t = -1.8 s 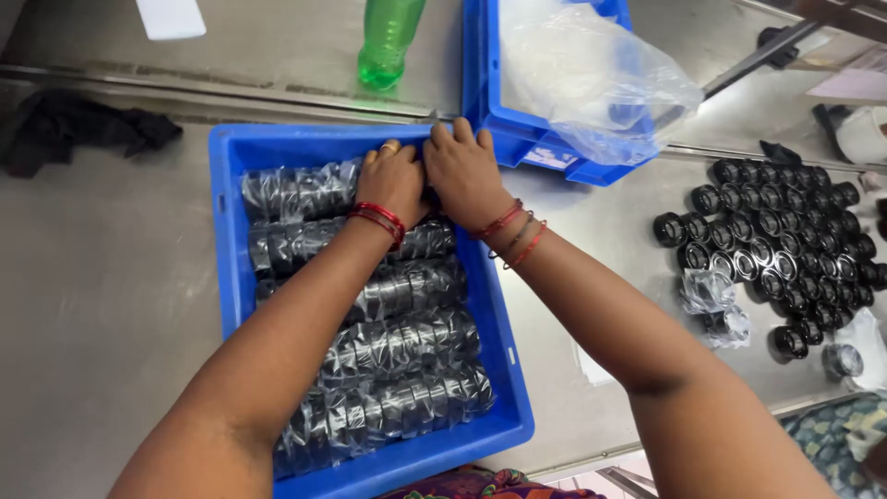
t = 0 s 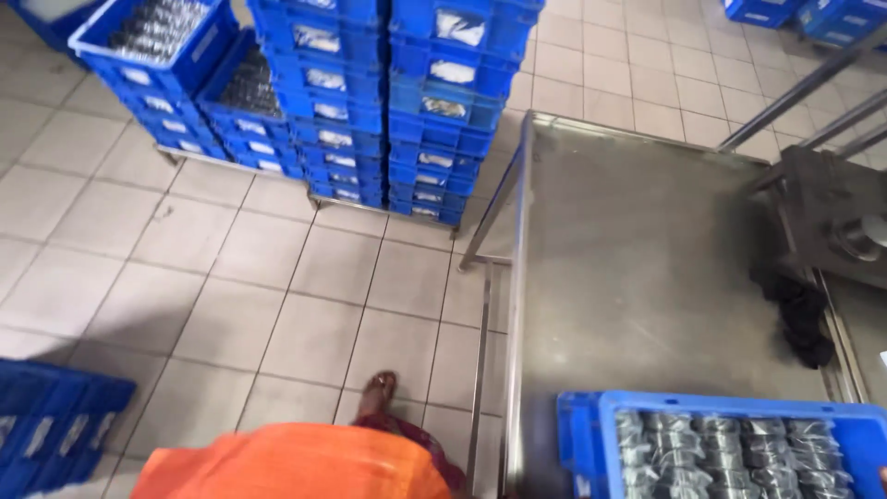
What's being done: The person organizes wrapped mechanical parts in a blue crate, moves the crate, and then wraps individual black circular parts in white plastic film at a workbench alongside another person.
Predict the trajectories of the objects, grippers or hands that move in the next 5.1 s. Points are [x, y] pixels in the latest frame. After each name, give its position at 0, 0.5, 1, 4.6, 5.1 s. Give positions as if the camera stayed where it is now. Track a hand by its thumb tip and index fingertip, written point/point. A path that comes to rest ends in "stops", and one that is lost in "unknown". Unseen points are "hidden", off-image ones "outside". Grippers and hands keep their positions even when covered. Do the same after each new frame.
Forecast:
blue crate filled with wrapped parts: hidden [501, 279] [345, 183] hidden hidden

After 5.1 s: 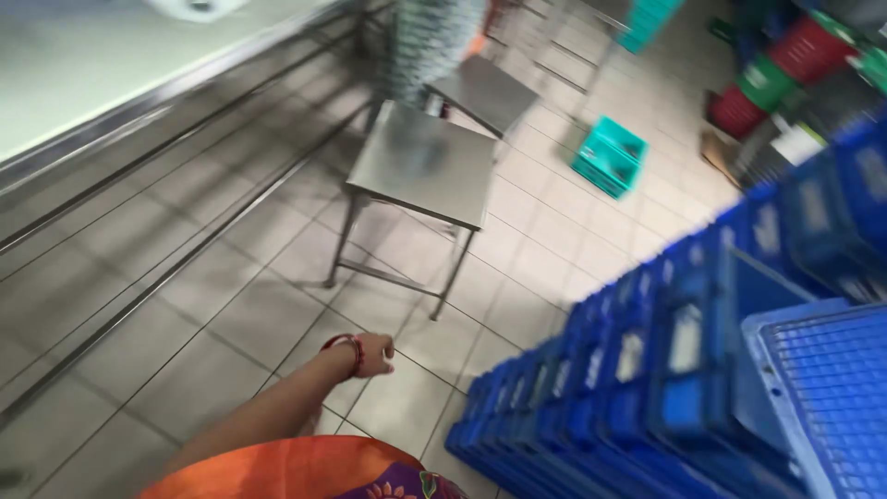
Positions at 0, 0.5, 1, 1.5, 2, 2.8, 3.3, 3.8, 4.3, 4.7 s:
empty blue crate: hidden [417, 132] outside outside outside stops
stack of white plastic film sheets: hidden [133, 52] [133, 52] [133, 52] [133, 52] [133, 52] [133, 52] [67, 75] [67, 72] [79, 57]
left hand: [387, 373]/[383, 358] [182, 244]/[211, 234] outside outside outside [87, 33]/outside outside [63, 83]/[9, 67] [60, 76]/[29, 72] [52, 61]/[50, 75]

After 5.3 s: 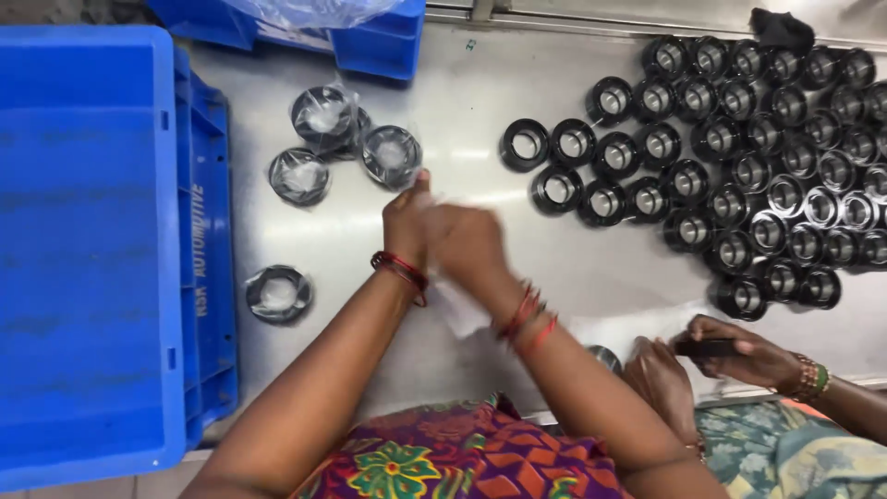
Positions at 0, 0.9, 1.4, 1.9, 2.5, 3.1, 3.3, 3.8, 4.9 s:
stack of white plastic film sheets: [450, 284] [369, 300] [421, 332] stops
black ring part: [524, 144] [514, 132] [500, 173] [528, 302] [453, 246] [489, 253] [500, 251] [530, 226] [507, 218]
black ring part: [556, 189] [556, 189] [556, 189] [556, 189] [556, 189] [556, 189] [556, 189] [556, 189] [452, 257]
clear plastic film sheet: hidden hidden hidden [461, 242] [484, 268] [502, 276] [507, 271] [535, 228] [507, 218]
left hand: [425, 178]/[437, 201] [413, 229]/[387, 247] [440, 269]/[440, 256] [478, 240]/[468, 238] [469, 251]/[467, 249] [497, 224]/[492, 224] [484, 265]/[477, 255] [437, 272]/[439, 259] [440, 245]/[436, 247]
right hand: [410, 217]/[426, 238] [497, 159]/[519, 91] [502, 208]/[493, 155] [506, 324]/[529, 268] [505, 261]/[504, 235] [460, 264]/[473, 209] [488, 235]/[489, 223] [520, 237]/[528, 215] [473, 280]/[477, 256]

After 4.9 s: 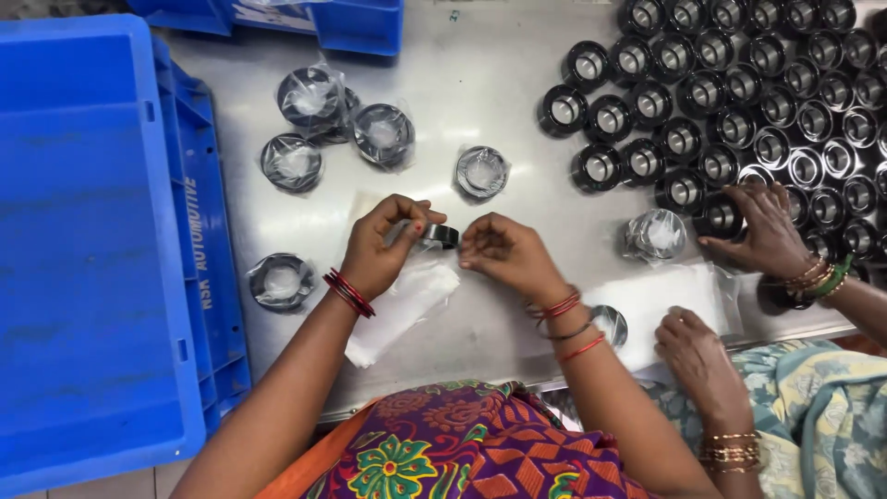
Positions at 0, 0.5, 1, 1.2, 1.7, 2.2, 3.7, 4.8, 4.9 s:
black ring part: [438, 236] [423, 220] [432, 213] [420, 208] [444, 222] [443, 235] [453, 188] stops
black ring part: [596, 168] [596, 168] [596, 168] [596, 168] [596, 168] [596, 168] [472, 260] [408, 237] [397, 223]
clear plastic film sheet: [438, 243] [420, 225] [431, 210] [421, 204] [456, 218] [440, 239] [474, 173] stops
clear plastic film sheet: hidden hidden hidden hidden hidden hidden [461, 259] [446, 219] [440, 199]
left hand: [427, 226]/[423, 229] [410, 209]/[414, 205] [389, 186]/[394, 189] [398, 170]/[405, 177] [439, 219]/[438, 220] [437, 258]/[432, 246] [454, 253]/[455, 249] [446, 183]/[440, 183] [462, 184]/[455, 185]
right hand: [465, 259]/[467, 234] [445, 230]/[458, 197] [465, 232]/[462, 227] [477, 235]/[475, 228] [451, 231]/[451, 215] [448, 233]/[459, 232] [486, 260]/[493, 231] [503, 260]/[523, 189] [483, 294]/[504, 166]

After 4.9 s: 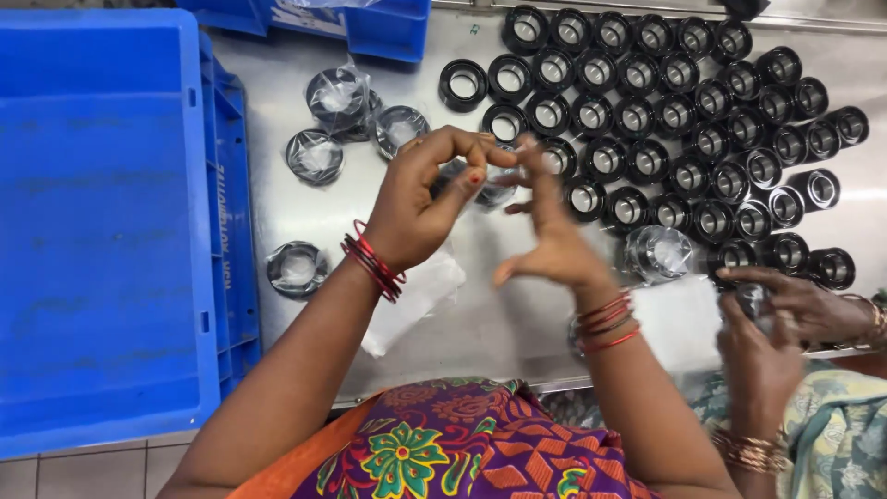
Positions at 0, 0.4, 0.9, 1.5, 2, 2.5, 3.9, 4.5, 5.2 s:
black ring part: [497, 167] [497, 167] [493, 154] [489, 139] [379, 114] [404, 126] stops
black ring part: [495, 180] [495, 180] [495, 180] [478, 107] [375, 90] [406, 114] stops
black ring part: [450, 180] [474, 200] [480, 178] [481, 110] [424, 40] stops
black ring part: [504, 125] [504, 125] [504, 125] [504, 125] [504, 125] [485, 102] [457, 187] [455, 187] [470, 196]
clear plastic film sheet: [453, 183] [481, 211] [487, 184] hidden hidden hidden hidden hidden hidden
clear plastic film sheet: hidden hidden hidden hidden hidden hidden [454, 195] [460, 191] [471, 188]
left hand: [477, 168]/[470, 169] [461, 195]/[458, 191] [468, 223]/[468, 206] [439, 248]/[424, 201] [433, 255]/[421, 206] [451, 239]/[448, 229] [446, 203]/[452, 178] [430, 172]/[431, 174] [457, 172]/[452, 178]
right hand: [489, 284]/[517, 155] [460, 204]/[466, 186] [489, 190]/[483, 185] [506, 179]/[474, 129] [396, 171]/[375, 99] [480, 122]/[510, 85] [453, 211]/[457, 189] [465, 231]/[474, 184] [487, 247]/[505, 232]

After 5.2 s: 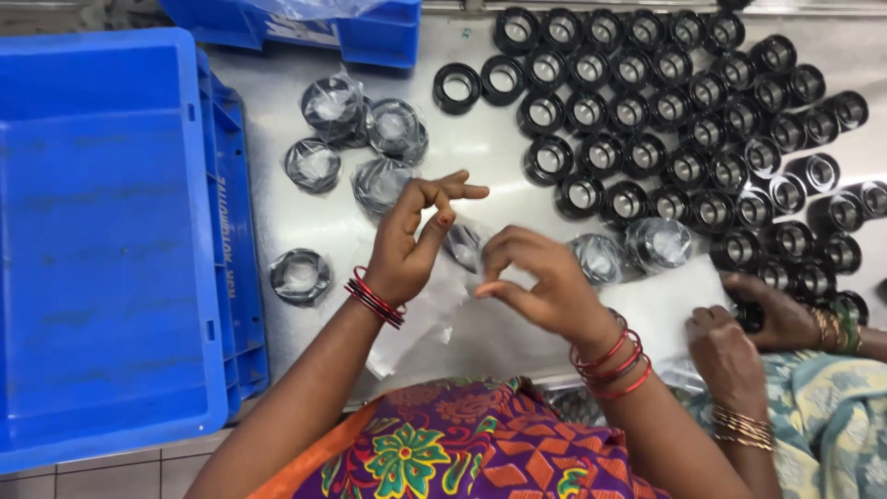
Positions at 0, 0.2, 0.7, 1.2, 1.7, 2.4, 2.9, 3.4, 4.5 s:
black ring part: [463, 245] [476, 237] [508, 246] [535, 184] [479, 176] stops
black ring part: [549, 158] [549, 158] [549, 158] [549, 158] [527, 223] [445, 243] [447, 241] [459, 234] [460, 181]
clear plastic film sheet: [463, 245] [471, 237] [502, 255] [521, 186] [472, 167] [472, 167] [472, 167] [472, 167] hidden
clear plastic film sheet: hidden hidden hidden hidden [444, 271] [442, 251] [457, 242] [478, 237] [460, 181]
left hand: [452, 206]/[446, 211] [483, 212]/[474, 213] [467, 256]/[462, 244] [446, 279]/[448, 272] [443, 262]/[442, 260] [430, 240]/[425, 239] [420, 221]/[416, 224] [459, 228]/[459, 226] [464, 272]/[460, 269]
right hand: [486, 274]/[502, 259] [473, 304]/[491, 190] [483, 244]/[476, 220] [494, 206]/[523, 183] [512, 249]/[519, 205] [464, 256]/[460, 238] [474, 264]/[480, 195] [439, 250]/[444, 212] [512, 140]/[553, 112]

